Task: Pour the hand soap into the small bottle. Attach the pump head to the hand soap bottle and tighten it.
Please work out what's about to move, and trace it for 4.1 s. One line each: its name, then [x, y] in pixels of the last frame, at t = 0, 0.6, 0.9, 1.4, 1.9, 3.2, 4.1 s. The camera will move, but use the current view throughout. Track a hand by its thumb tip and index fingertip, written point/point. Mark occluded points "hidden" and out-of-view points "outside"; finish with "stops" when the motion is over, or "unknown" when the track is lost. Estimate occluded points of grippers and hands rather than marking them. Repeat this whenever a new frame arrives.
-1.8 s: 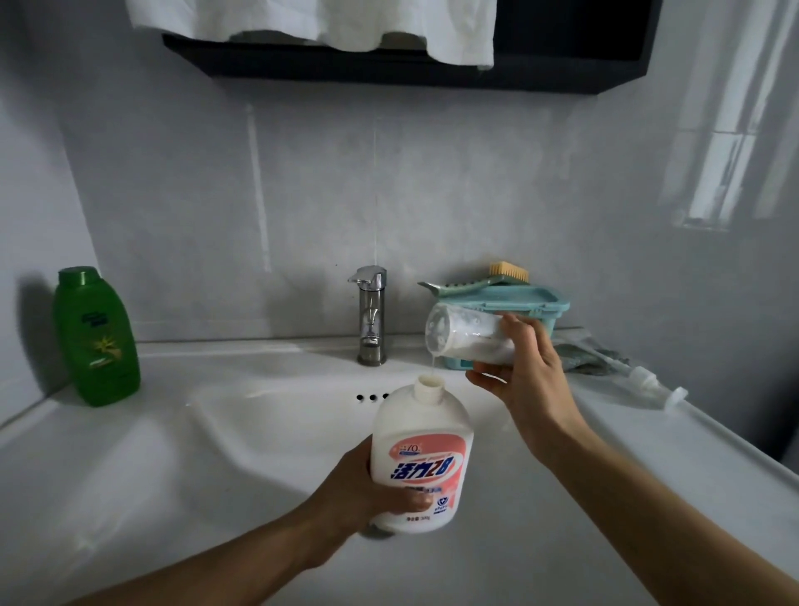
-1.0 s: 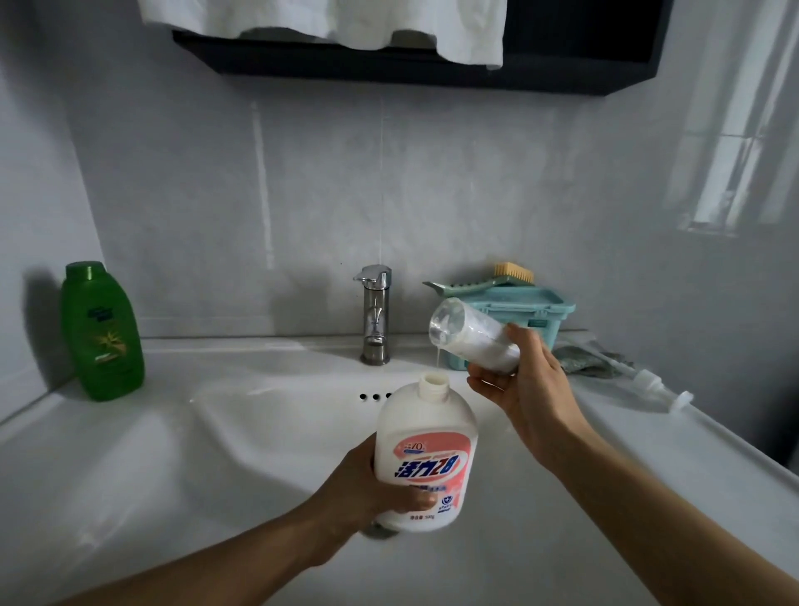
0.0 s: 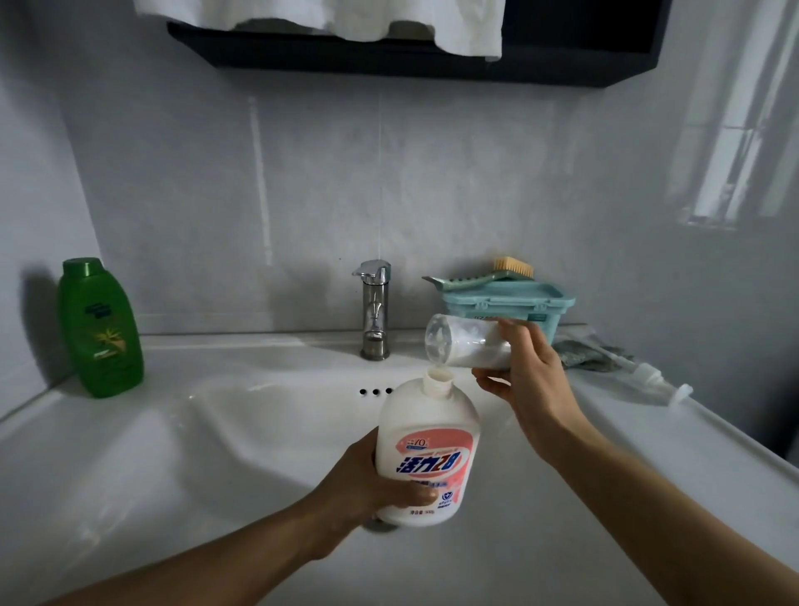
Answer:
white hand soap bottle with pink label: [427, 452] [429, 457] [428, 455] [428, 457] [434, 460] [412, 422] [673, 406]
small clear bottle: [471, 342] [476, 338] [476, 341] [470, 349] [475, 344] [480, 318] outside
left hand: [440, 505]/[430, 446] [440, 507]/[430, 448] [440, 505]/[428, 448] [440, 505]/[429, 451] [444, 509]/[435, 449] [425, 469]/[420, 418] [708, 467]/[686, 405]
right hand: [500, 317]/[487, 318] [510, 313]/[496, 309] [507, 317]/[493, 315] [499, 321]/[484, 317] [503, 320]/[489, 318] [468, 335]/[468, 329] [796, 454]/outside

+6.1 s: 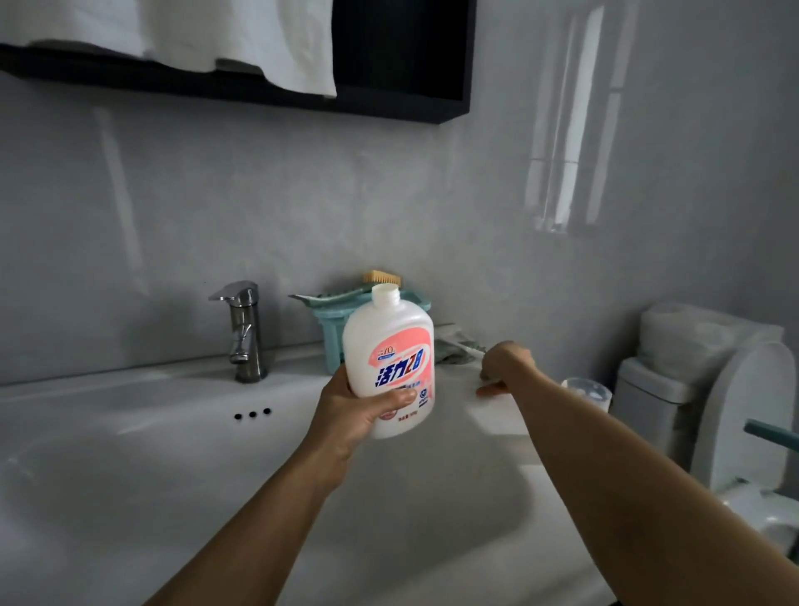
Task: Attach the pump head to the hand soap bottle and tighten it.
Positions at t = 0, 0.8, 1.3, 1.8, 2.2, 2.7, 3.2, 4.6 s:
white hand soap bottle with pink label: [390, 366] [389, 367] [390, 383] [392, 397] [391, 403] [390, 404] [396, 408] [396, 397]
white pump head with tube: [479, 355] [524, 316] [554, 246] [537, 244] [517, 253] [519, 232] [490, 248] [411, 309]
left hand: [413, 400]/[397, 365] [415, 399]/[396, 363] [409, 422]/[396, 382] [408, 436]/[395, 397] [406, 442]/[392, 403] [402, 444]/[389, 405] [408, 447]/[397, 406] [417, 439]/[403, 393]
right hand: [484, 372]/[485, 364] [524, 329]/[532, 340] [550, 248]/[567, 244] [563, 234]/[553, 245] [541, 243]/[536, 251] [535, 201]/[533, 223] [504, 231]/[515, 242] [404, 323]/[405, 336]

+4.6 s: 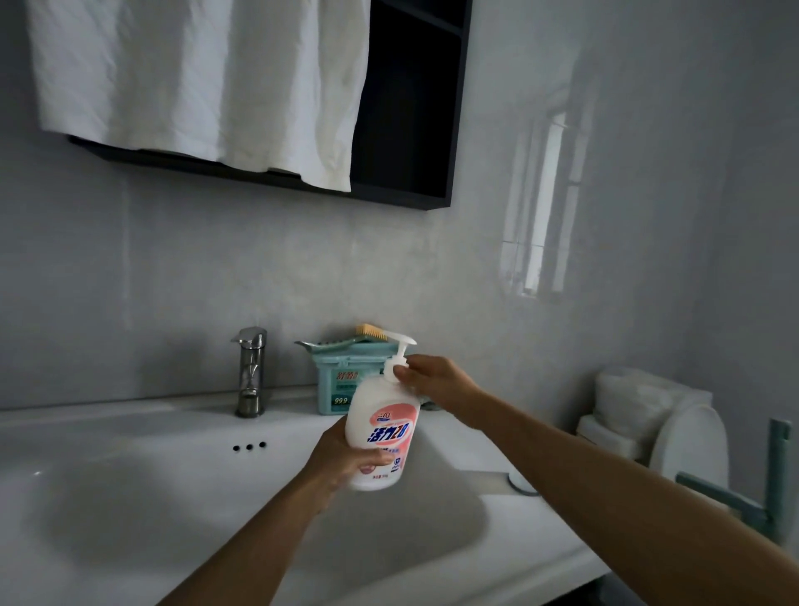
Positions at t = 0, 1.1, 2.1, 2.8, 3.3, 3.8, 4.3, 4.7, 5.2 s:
white hand soap bottle with pink label: [382, 431] [381, 428] [388, 431] [387, 423] [386, 430] [380, 412] [388, 425] [421, 450] [454, 402]
white pump head with tube: [398, 359] [390, 352] [396, 352] [398, 346] [397, 351] [392, 332] [406, 353] [421, 355] [460, 336]
left hand: [398, 466]/[388, 429] [397, 459]/[391, 425] [401, 460]/[396, 428] [400, 455]/[391, 421] [405, 461]/[389, 429] [407, 436]/[375, 409] [403, 454]/[385, 420] [427, 487]/[429, 446] [464, 430]/[457, 403]
right hand: [393, 369]/[393, 379] [387, 360]/[381, 369] [389, 360]/[380, 361] [386, 359]/[393, 349] [386, 362]/[383, 356] [381, 344]/[391, 334] [401, 333]/[397, 329] [431, 335]/[404, 329] [526, 327]/[508, 303]

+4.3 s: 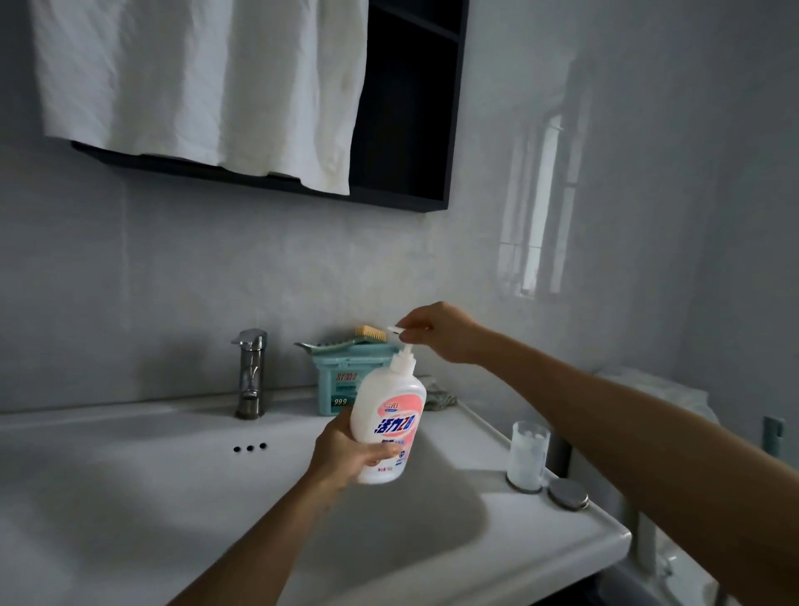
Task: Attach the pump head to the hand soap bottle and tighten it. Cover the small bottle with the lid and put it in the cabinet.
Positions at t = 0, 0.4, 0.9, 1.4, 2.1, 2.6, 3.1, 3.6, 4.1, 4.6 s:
white hand soap bottle with pink label: [387, 425] [430, 446] [465, 399] [484, 410] stops
white pump head with tube: [404, 354] [420, 355] [458, 337] [469, 353] stops
round metal lid: [568, 494] [568, 494] [568, 494] [568, 494] [569, 494] [574, 487] [549, 406] [531, 424] [534, 426] [524, 431]
left hand: [402, 453]/[384, 420] [426, 484]/[428, 445] [463, 429]/[455, 403] [488, 438]/[466, 414] [523, 481]/[488, 451] [542, 481]/[492, 436] [542, 476]/[515, 450] [542, 470]/[513, 448] [543, 468]/[516, 443] [536, 468]/[519, 447]
right hand: [400, 334]/[396, 330] [429, 335]/[403, 330] [522, 327]/[504, 304] [580, 414]/[574, 413] [566, 479]/[590, 493] [577, 482]/[588, 488] [555, 419]/[558, 414] [541, 429]/[536, 427] [515, 436]/[504, 397] [509, 448]/[499, 404]

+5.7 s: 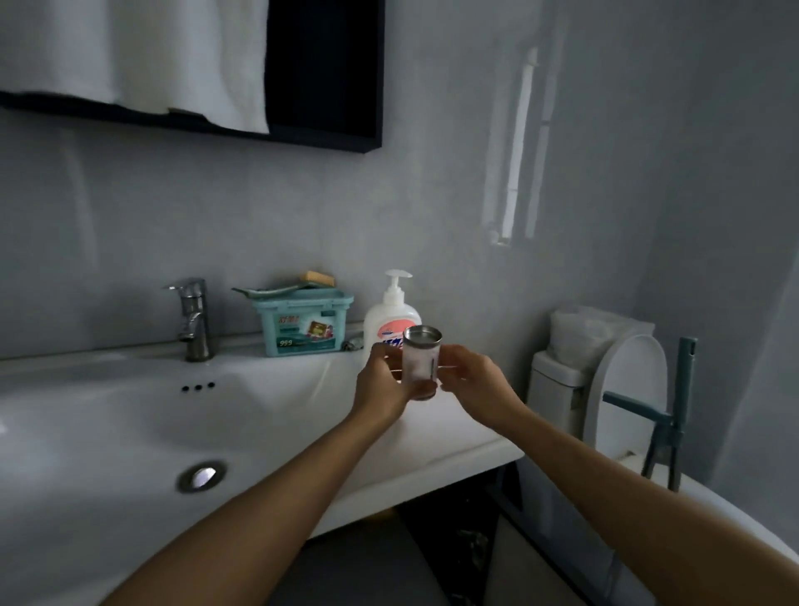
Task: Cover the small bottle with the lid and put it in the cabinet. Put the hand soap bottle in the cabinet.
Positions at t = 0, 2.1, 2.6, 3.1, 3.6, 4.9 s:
small clear bottle: [421, 366] hidden outside outside outside hidden
round metal lid: [422, 335] hidden outside outside outside outside

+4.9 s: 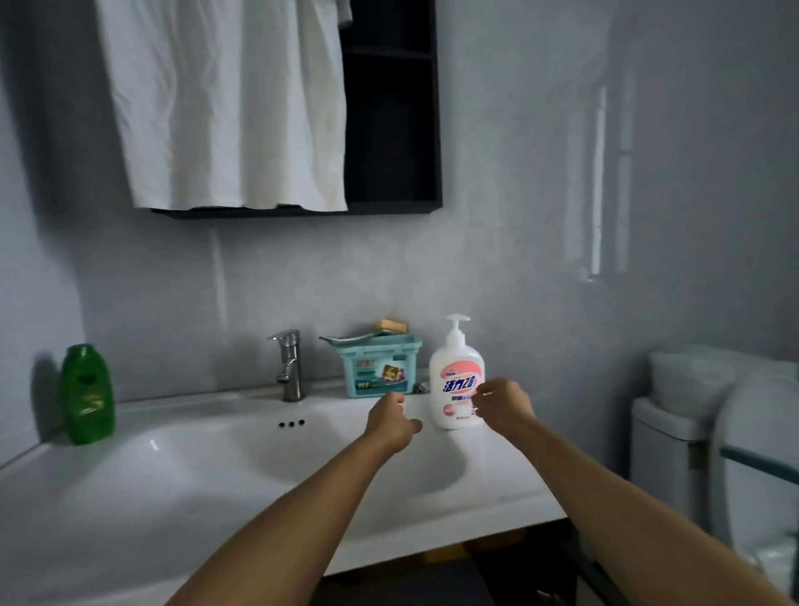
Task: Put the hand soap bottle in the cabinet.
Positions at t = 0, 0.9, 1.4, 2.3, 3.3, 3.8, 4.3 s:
white hand soap bottle with pink label: [457, 386] [460, 385] [465, 386] [389, 393] outside outside outside
white pump head with tube: [456, 331] [458, 330] [464, 329] [380, 331] outside outside outside
left hand: [420, 421]/[398, 395] [476, 402]/[448, 388] [476, 403]/[454, 383] [398, 410]/[387, 391] outside outside outside
right hand: [476, 399]/[473, 401] [479, 329]/[479, 306] [468, 322]/[469, 311] [397, 370]/[399, 371] outside outside outside

